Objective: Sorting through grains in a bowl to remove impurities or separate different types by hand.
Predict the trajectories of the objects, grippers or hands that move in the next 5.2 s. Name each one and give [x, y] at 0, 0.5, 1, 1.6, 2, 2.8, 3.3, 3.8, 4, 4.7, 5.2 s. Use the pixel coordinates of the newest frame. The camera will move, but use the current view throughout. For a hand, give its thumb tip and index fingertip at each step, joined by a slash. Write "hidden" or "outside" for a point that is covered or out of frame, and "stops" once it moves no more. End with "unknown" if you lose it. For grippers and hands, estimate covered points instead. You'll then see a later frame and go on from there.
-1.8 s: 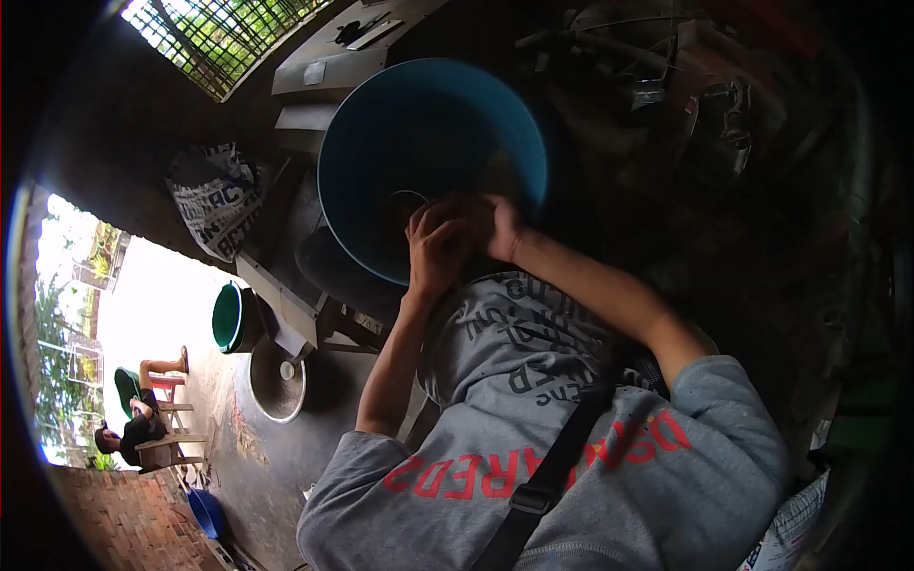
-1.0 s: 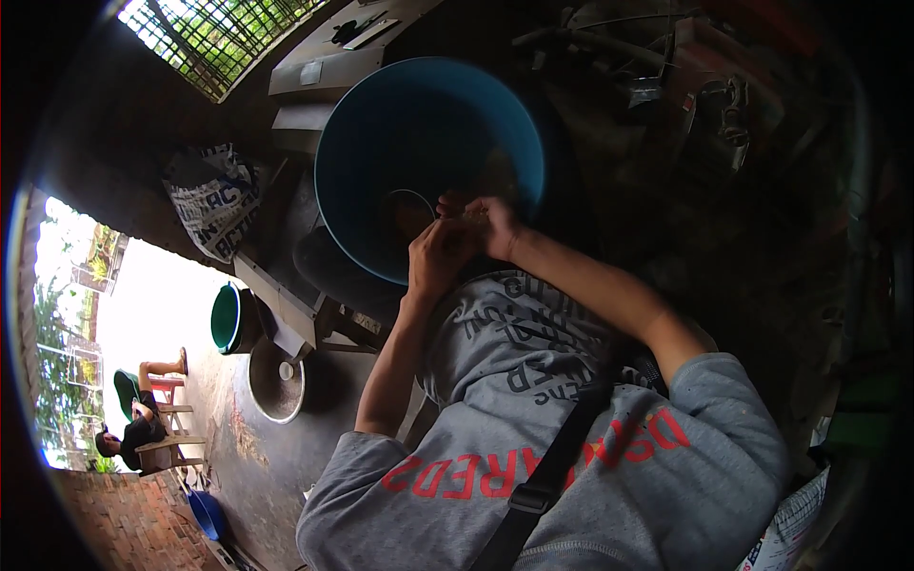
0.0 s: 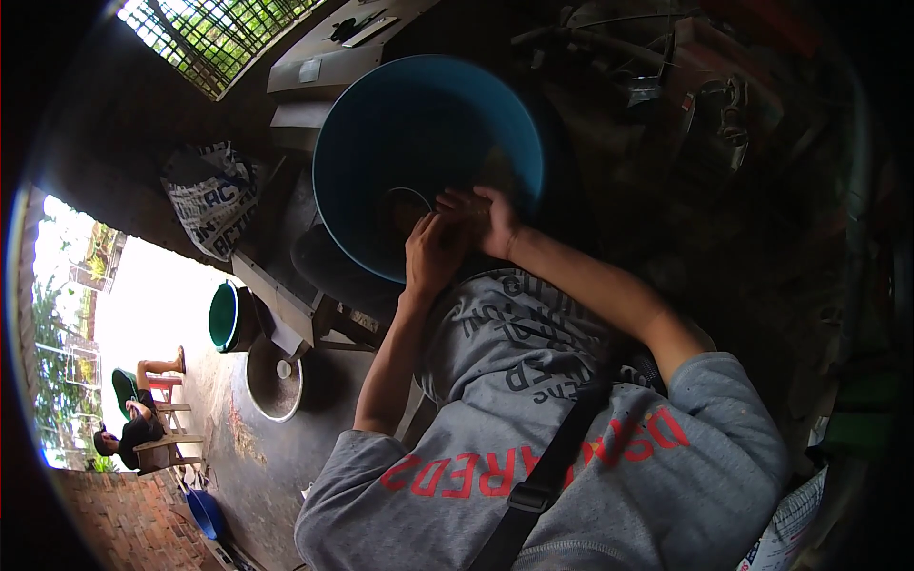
left hand: [467, 229]/[461, 217] [462, 224]/[459, 213] [457, 225]/[457, 209] [473, 228]/[478, 210] [458, 222]/[461, 205] [456, 220]/[453, 207] [405, 207]/[402, 200] [433, 211]/[429, 207] [480, 224]/[480, 207] [449, 211]/[446, 202] [475, 224]/[474, 206]

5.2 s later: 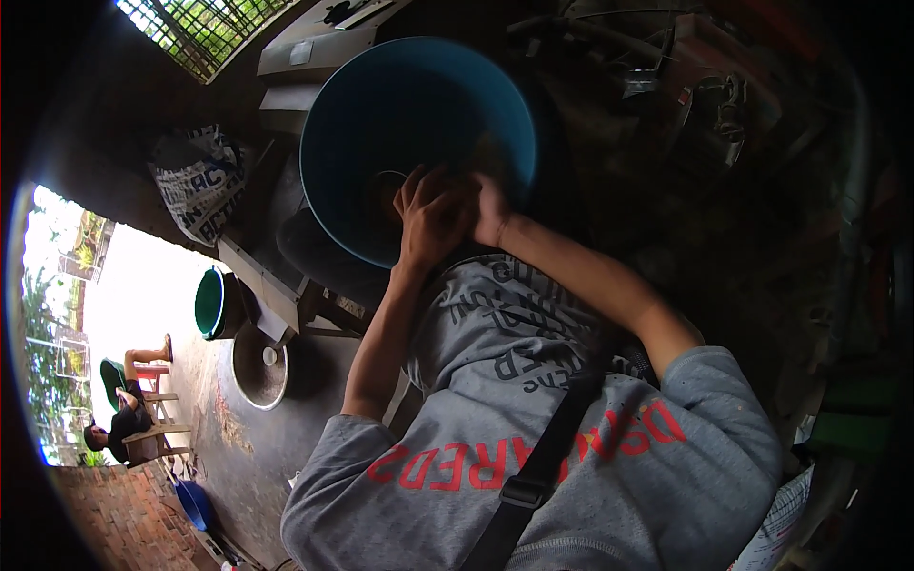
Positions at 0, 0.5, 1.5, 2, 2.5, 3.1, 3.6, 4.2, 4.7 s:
left hand: [464, 209]/[464, 191] [461, 209]/[457, 191] [384, 182]/[388, 189] [415, 186]/[417, 184] [467, 216]/[466, 194] [401, 190]/[392, 175] [454, 204]/[450, 186] stops

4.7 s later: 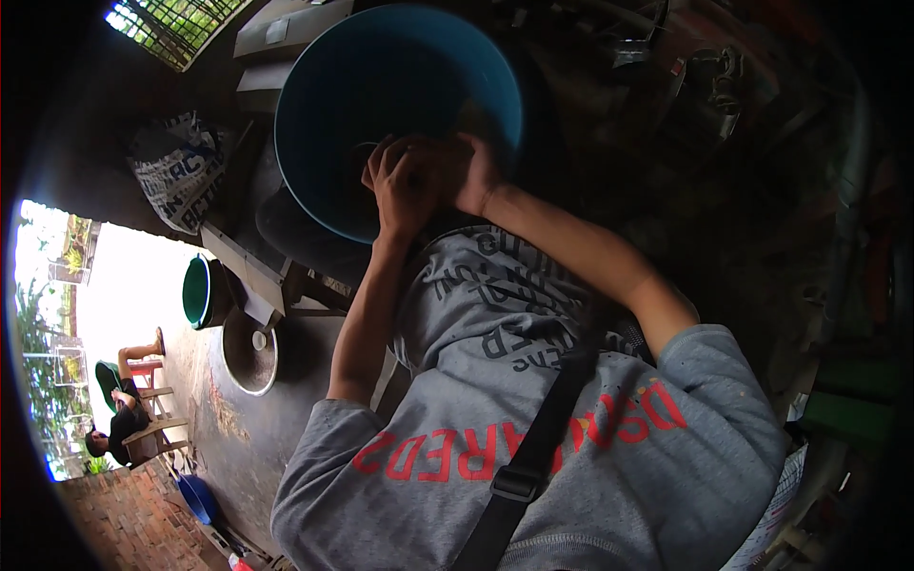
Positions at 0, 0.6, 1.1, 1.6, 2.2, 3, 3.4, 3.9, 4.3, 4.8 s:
handful of mixed grains: hidden hidden hidden hidden [442, 173] [460, 123] [469, 98] hidden hidden hidden
left hand: [434, 169]/[432, 154] [424, 167]/[426, 150] [440, 168]/[441, 152] [426, 162]/[425, 151] [385, 161]/[386, 145] [436, 172]/[437, 155] [366, 159]/[377, 147] [367, 158]/[378, 148] [369, 157]/[382, 146] [369, 155]/[385, 144]
right hand: [460, 133]/[420, 136] [455, 138]/[417, 143] [453, 135]/[413, 144] [458, 137]/[417, 144] [437, 161]/[422, 142] [470, 136]/[430, 136] [455, 62]/[438, 62] [449, 135]/[439, 123] [446, 187]/[439, 175] [438, 116]/[445, 116]

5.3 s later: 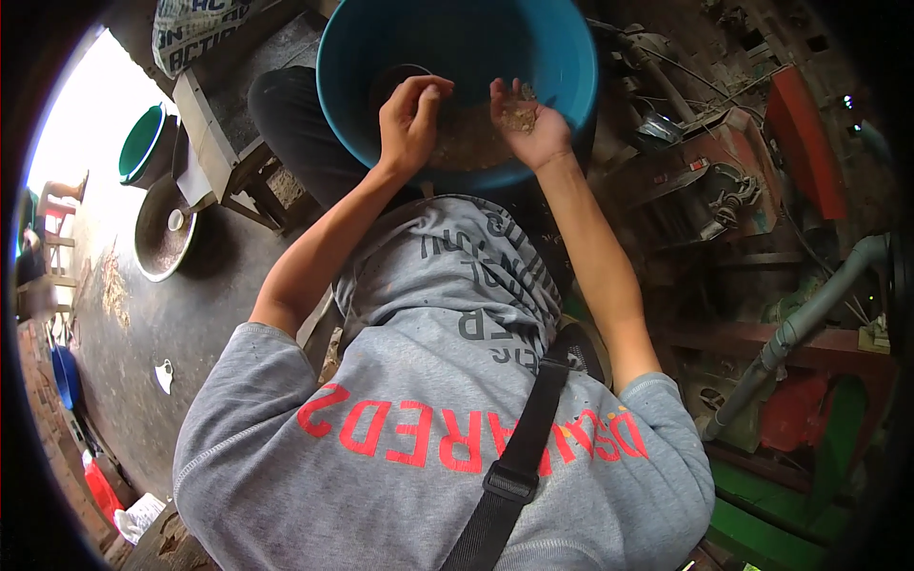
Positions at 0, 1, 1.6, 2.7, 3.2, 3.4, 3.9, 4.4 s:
handful of mixed grains: [518, 114] [491, 125] [485, 125] [471, 132] stops
left hand: [437, 90]/[447, 85] [449, 97]/[450, 84] [472, 133]/[481, 117] [456, 115]/[468, 97] [458, 121]/[469, 103] [466, 132]/[476, 113] [467, 131]/[476, 115] [462, 115]/[470, 102]
right hand: [524, 98]/[512, 82] [507, 110]/[486, 88] [508, 110]/[487, 86] [486, 104]/[470, 92] [488, 106]/[464, 89] [496, 103]/[468, 87] stops

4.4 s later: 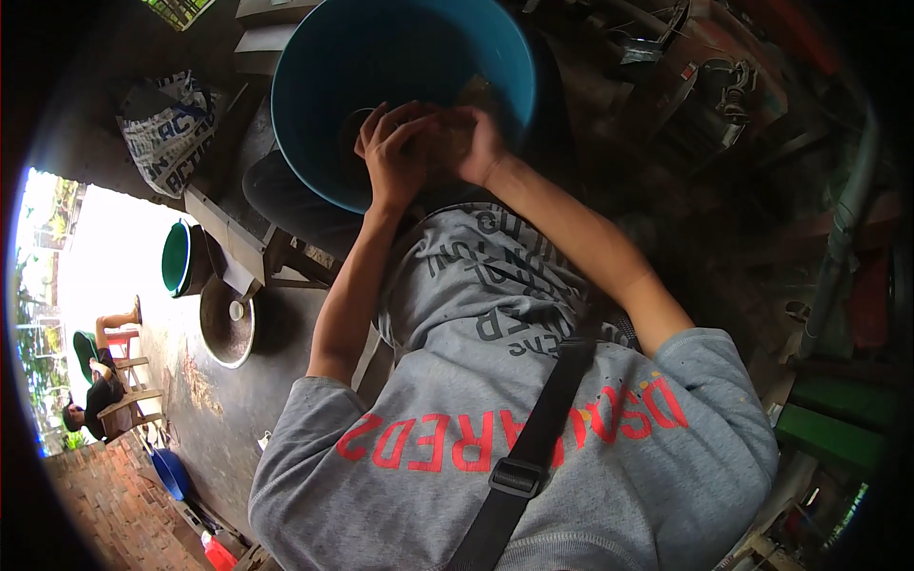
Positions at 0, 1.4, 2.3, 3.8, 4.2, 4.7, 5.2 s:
handful of mixed grains: [448, 141] [449, 139] [469, 152] [419, 75] stops
left hand: [426, 132]/[427, 118] [424, 138]/[423, 120] [436, 135]/[437, 124] [298, 140]/[277, 111] [393, 78]/[378, 62] [392, 69]/[384, 64] [381, 68]/[378, 66]
right hand: [458, 109]/[426, 104] [456, 109]/[423, 105] [473, 120]/[447, 116] [404, 57]/[378, 73] [412, 48]/[375, 67] stops

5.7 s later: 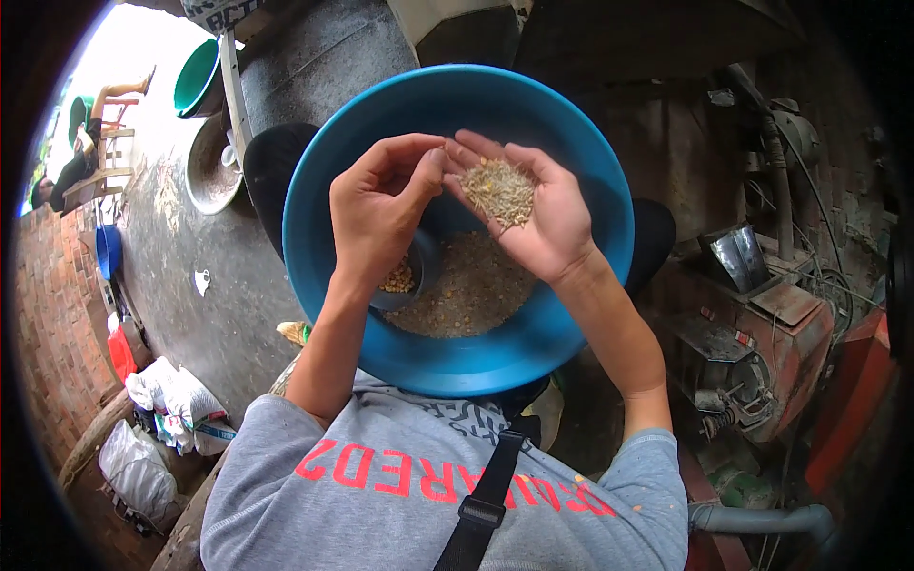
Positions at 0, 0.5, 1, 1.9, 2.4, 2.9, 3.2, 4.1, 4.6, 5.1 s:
handful of mixed grains: [498, 191] [493, 211] [492, 219] [491, 235] [527, 230] [532, 239] [540, 244] [525, 282] [518, 274] hidden
left hand: [440, 160]/[441, 145] [452, 174]/[451, 166] [454, 178]/[454, 170] [450, 238]/[437, 201] [366, 241]/[372, 224] [488, 248]/[497, 206] [517, 266]/[526, 207] [492, 277]/[506, 256] [389, 252]/[406, 229] [521, 288]/[532, 261]
right hand: [515, 146]/[460, 135] [478, 161]/[459, 172] [476, 165]/[461, 190] [462, 182]/[452, 213] [540, 184]/[494, 166] [544, 189]/[484, 164] [548, 199]/[492, 162] [542, 231]/[484, 222] [542, 225]/[483, 220] unknown

